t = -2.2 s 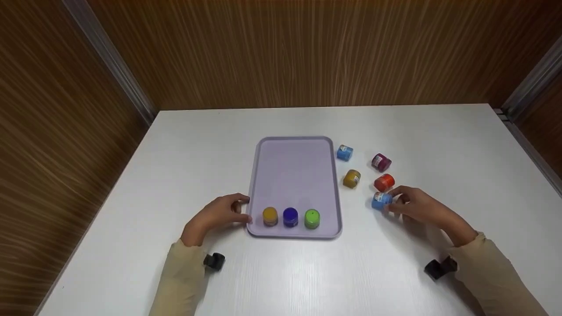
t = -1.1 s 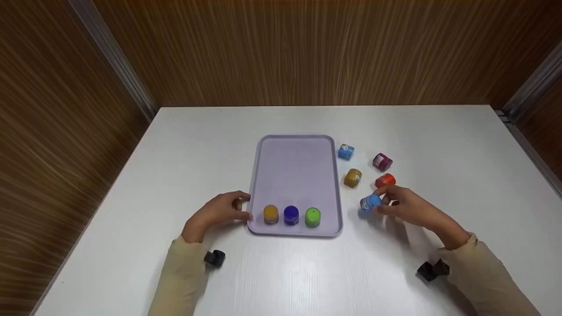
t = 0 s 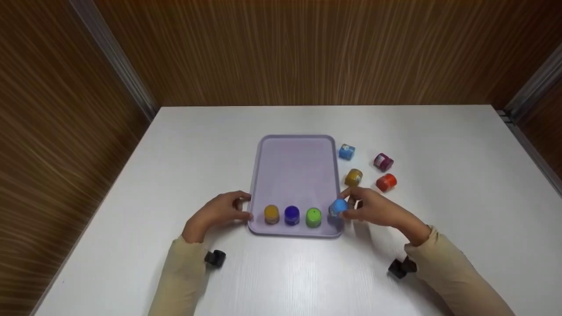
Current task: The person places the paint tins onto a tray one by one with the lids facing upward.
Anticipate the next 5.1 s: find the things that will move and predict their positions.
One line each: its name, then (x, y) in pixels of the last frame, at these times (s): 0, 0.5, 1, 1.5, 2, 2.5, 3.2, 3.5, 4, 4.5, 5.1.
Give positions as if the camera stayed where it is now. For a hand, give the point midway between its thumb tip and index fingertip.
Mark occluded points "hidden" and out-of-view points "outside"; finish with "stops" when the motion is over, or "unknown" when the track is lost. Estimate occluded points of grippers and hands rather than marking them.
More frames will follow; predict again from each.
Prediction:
right hand: (344, 207) (340, 212) (339, 215) (340, 214) (350, 205) (371, 190) (383, 185) stops

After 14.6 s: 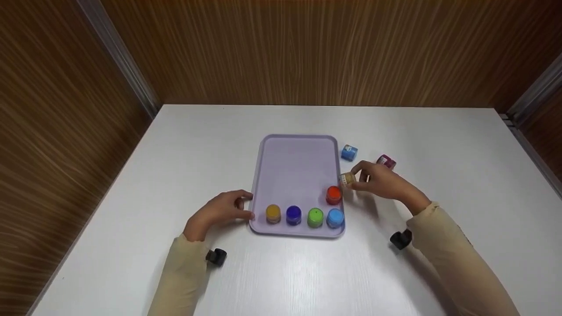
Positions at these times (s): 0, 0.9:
ochre yellow paint tin: (348, 180) (324, 181)
right hand: (356, 179) (332, 179)

